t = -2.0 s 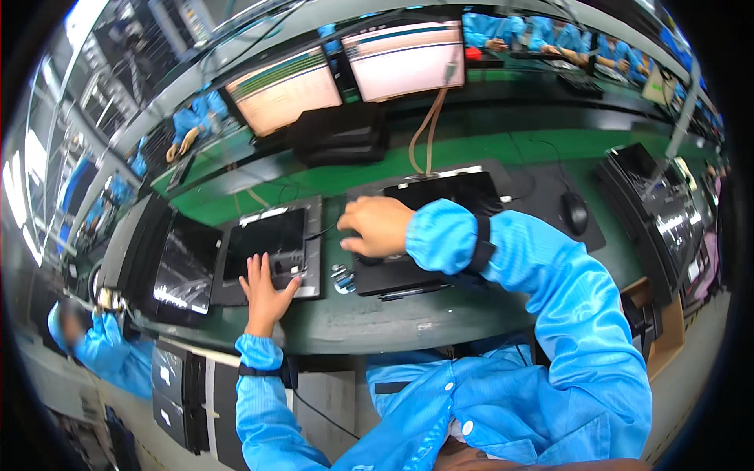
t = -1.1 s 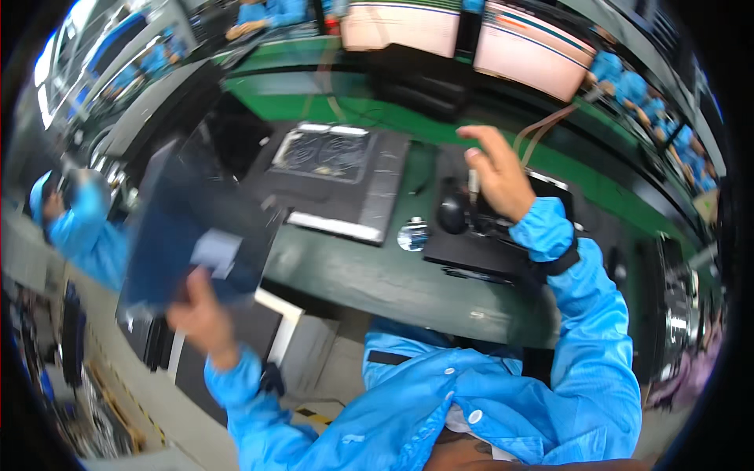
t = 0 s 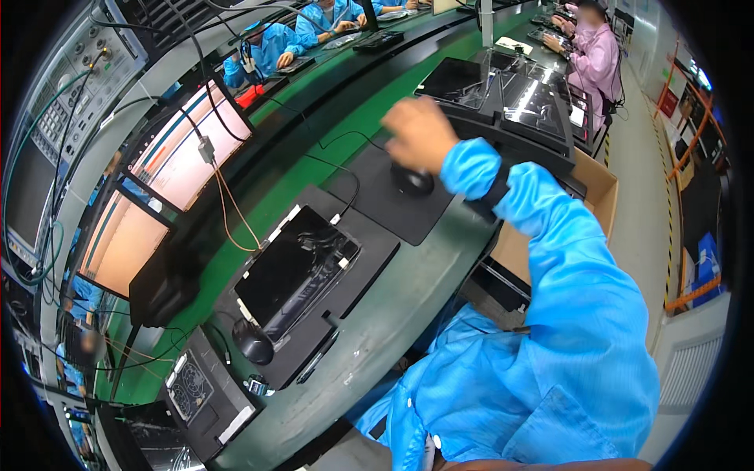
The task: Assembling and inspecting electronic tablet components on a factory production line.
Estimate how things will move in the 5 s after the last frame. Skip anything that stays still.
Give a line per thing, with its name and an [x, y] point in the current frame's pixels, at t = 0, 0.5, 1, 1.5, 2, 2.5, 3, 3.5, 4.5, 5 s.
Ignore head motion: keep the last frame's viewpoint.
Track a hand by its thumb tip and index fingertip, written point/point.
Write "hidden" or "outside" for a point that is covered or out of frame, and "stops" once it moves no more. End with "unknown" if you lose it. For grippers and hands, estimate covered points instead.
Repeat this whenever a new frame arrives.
black tablet in protective film: [295, 268] [295, 268] [295, 268] [295, 268] [295, 268] [295, 268] [295, 268] [295, 268] [289, 273] outside
black tablet in protective film: [454, 81] [435, 100] [248, 457] [253, 468] [251, 457] [221, 437] [197, 392] stops
black cable with dark plug: [225, 364] [225, 364] [225, 364] [217, 391] [249, 435] [233, 406] hidden hidden [216, 373] [216, 373]
black cable with white plug: [336, 219] [336, 219] [336, 219] [336, 219] [336, 219] [336, 219] [336, 219] [336, 219] [334, 192] [365, 300]
left hand: outside [290, 389]/[314, 361] outside/[257, 467] outside outside [234, 455]/[226, 442] [198, 410]/[212, 402] [237, 418]/[212, 422] [317, 284]/[293, 257] outside
right hand: [394, 146]/[394, 128] [458, 120]/[440, 107] [240, 347]/[227, 341] [232, 390]/[224, 381] [268, 431]/[256, 425] [248, 415]/[234, 396] [237, 400]/[219, 368] [242, 399]/[215, 373] [335, 203]/[332, 189] [351, 307]/[320, 304]

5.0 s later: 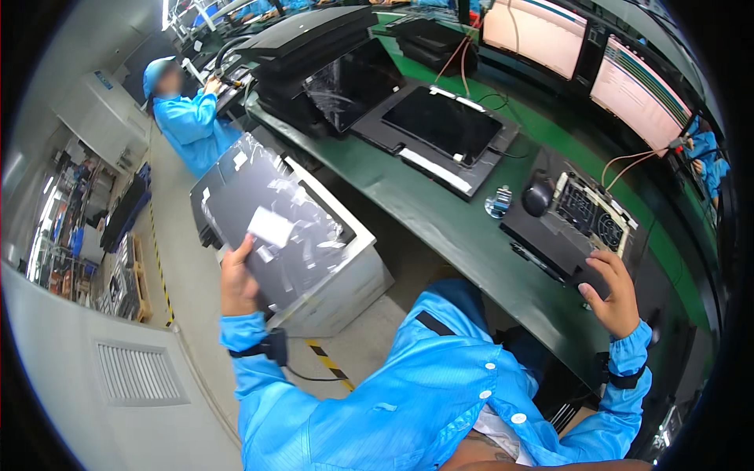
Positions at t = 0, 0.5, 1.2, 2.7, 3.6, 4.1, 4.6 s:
black tablet in protective film: [269, 221] [237, 274] hidden [253, 272] stops
black tablet in protective film: hidden hidden hidden [533, 211] [536, 217] [546, 222] [589, 225]
black cable with white plug: [587, 306] [587, 306] [587, 306] [583, 304] [570, 270] [569, 275] [598, 271]
left hand: [248, 234]/[254, 225] [237, 274]/[243, 270] [547, 305]/[544, 300] [474, 217]/[486, 204] [465, 222]/[480, 205] [477, 227]/[489, 211] [575, 232]/[581, 231]
right hand: [585, 291]/[591, 263] [612, 281]/[625, 265] [638, 322]/[652, 316] [583, 312]/[595, 294] [567, 288]/[576, 275] [568, 291]/[576, 279] [615, 290]/[631, 264]

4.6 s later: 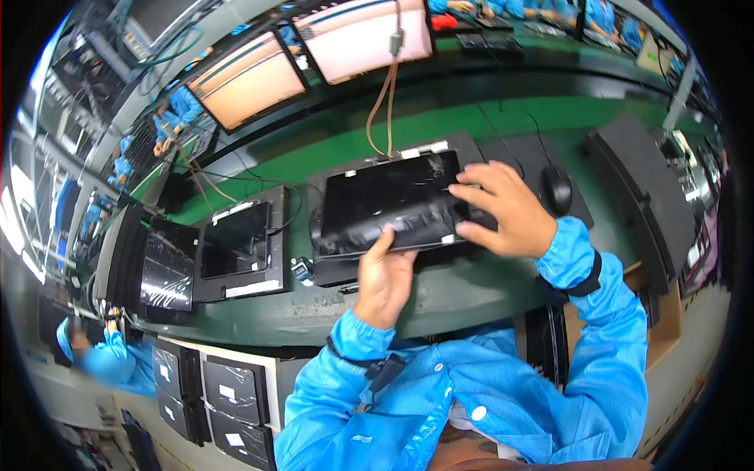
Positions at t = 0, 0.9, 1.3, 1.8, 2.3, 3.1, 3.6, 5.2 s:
black tablet in protective film: [391, 206] [409, 195] stops
black foam tray: [642, 188] [642, 188] [642, 188] hidden hidden hidden hidden [656, 181]
black marker pen: [377, 278] [377, 278] [377, 278] [296, 331] [250, 372] [256, 431] [255, 430] [666, 222]
black cable with white plug: [430, 235] [476, 174] stops
left hand: [385, 224]/[394, 214] [405, 259]/[389, 232] [368, 315]/[359, 296] [284, 428]/[257, 428] [286, 421]/[262, 421] [288, 432]/[280, 432] [287, 433]/[278, 432] [367, 347]/[363, 351]
right hand: [466, 228]/[459, 192] [480, 224]/[474, 206] [413, 289]/[404, 278] [292, 354]/[286, 343] [239, 385]/[245, 385] [251, 442]/[251, 441] [250, 442]/[250, 440] [655, 225]/[667, 196]

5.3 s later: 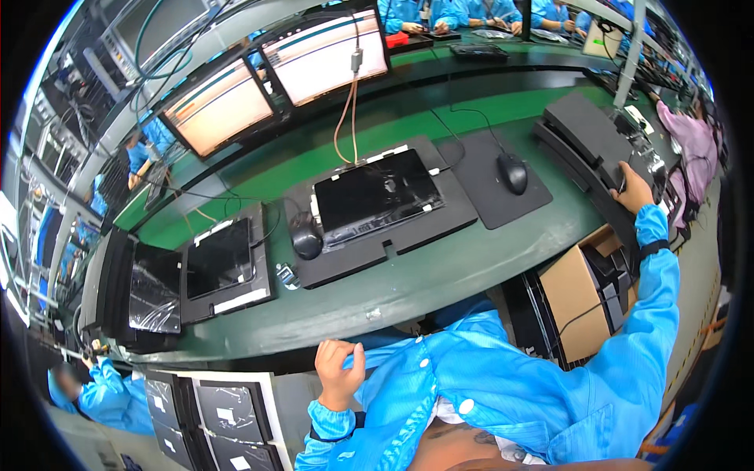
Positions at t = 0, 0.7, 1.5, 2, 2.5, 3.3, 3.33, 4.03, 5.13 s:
black foam tray: [606, 147] [312, 330] [242, 433] [247, 441] [241, 438] stops
black marker pen: [623, 185] [516, 322] [257, 378] [262, 385] [370, 302] [352, 289] stops
left hand: [357, 346]/[354, 351] [220, 433]/[236, 367] outside outside [257, 379]/[246, 371] [342, 297]/[333, 269] [341, 298]/[331, 270] [344, 308]/[327, 283] [260, 291]/[224, 273]
right hand: [615, 191]/[620, 161] [481, 320]/[468, 330] [255, 392]/[247, 376] [262, 404]/[252, 388] [364, 318]/[367, 299] [371, 299]/[377, 289] [371, 303]/[378, 293] [386, 321]/[385, 312] [268, 259]/[265, 245]

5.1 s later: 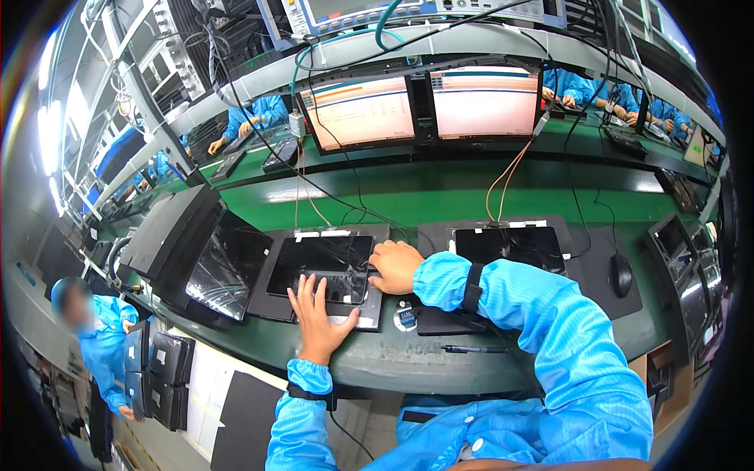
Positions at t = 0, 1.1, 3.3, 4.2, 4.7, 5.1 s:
black tablet in protective film: [322, 267] [320, 270] [260, 410] stops
black tablet in protective film: [674, 245] hidden [678, 226] [289, 350] [306, 335] [311, 336]
black cable with dark plug: [373, 268] [368, 258] hidden [392, 292] [371, 326] [381, 331]
left hand: [354, 311]/[324, 280] [315, 291]/[318, 269] [423, 361]/[420, 362] [283, 375]/[286, 358] [297, 359]/[303, 341] [303, 358]/[310, 341]
right hand: [374, 282]/[375, 266] [368, 266]/[372, 250] [685, 218]/[684, 223] [399, 292]/[394, 280] [384, 335]/[378, 323] [390, 338]/[385, 327]

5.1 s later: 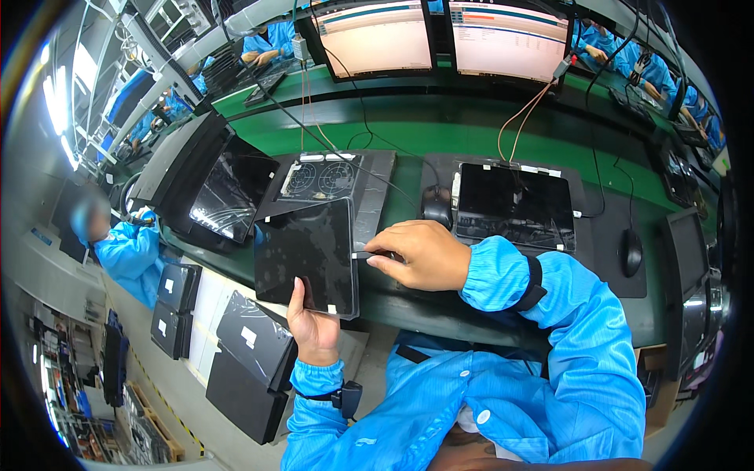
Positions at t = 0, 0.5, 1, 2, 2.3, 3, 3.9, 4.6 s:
black tablet in protective film: [515, 207] [515, 207] [515, 207] [515, 207] [515, 207] [515, 207] [524, 227] [233, 384]
black tablet in protective film: [305, 258] [313, 229] [321, 187] [330, 187] stops
black cable with dark plug: [366, 254] [373, 223] [376, 213] [383, 193] [383, 193] [383, 193] hidden hidden
black cable with white plug: [577, 214] [577, 214] [577, 214] [577, 214] [581, 213] [566, 215] hidden [570, 255]
left hand: [294, 279]/[302, 262] [309, 238]/[319, 226] [317, 207]/[337, 214] [322, 246]/[311, 235] [417, 238]/[418, 223] [510, 260]/[514, 215] [501, 242]/[530, 219] [225, 391]/[223, 381]
right hand: [376, 263]/[373, 252] [370, 245]/[371, 219] [357, 228]/[371, 190] [569, 262]/[575, 231] [572, 234]/[576, 216] [562, 226]/[560, 211] [608, 208]/[613, 164] [572, 247]/[581, 221]

